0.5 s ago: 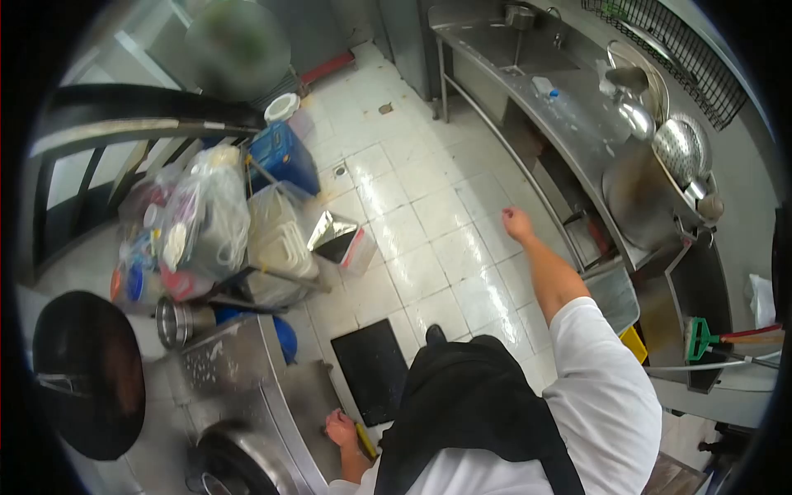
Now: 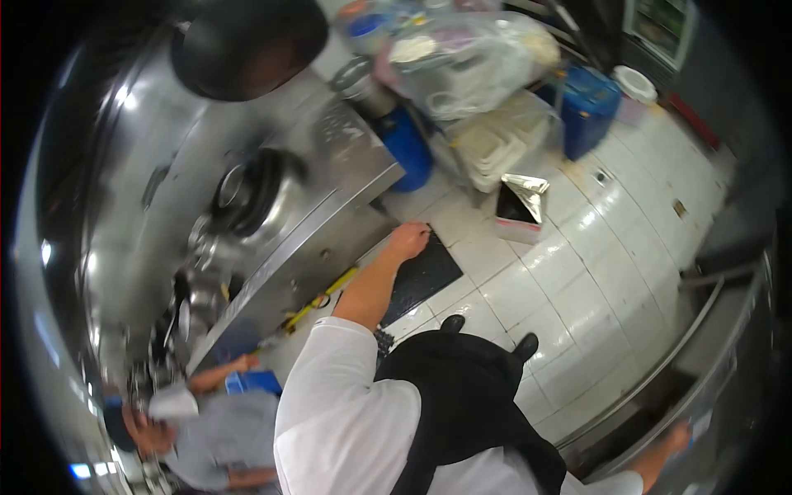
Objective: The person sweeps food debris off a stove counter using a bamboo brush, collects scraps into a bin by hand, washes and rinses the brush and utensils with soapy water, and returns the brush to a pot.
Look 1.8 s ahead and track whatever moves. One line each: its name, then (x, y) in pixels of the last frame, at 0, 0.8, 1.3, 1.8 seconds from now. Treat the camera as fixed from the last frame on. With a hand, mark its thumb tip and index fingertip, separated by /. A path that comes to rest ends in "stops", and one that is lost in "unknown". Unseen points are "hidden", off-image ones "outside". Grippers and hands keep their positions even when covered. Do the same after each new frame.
small pale blue-gray pack: (699, 427) (691, 370) (388, 394) (253, 437)
left hand: (425, 236)/(426, 233) (419, 371)/(419, 370) (356, 446)/(358, 443) (250, 442)/(253, 429)
right hand: (688, 418)/(692, 426) (684, 378)/(689, 386) (404, 391)/(409, 383) (266, 439)/(259, 436)

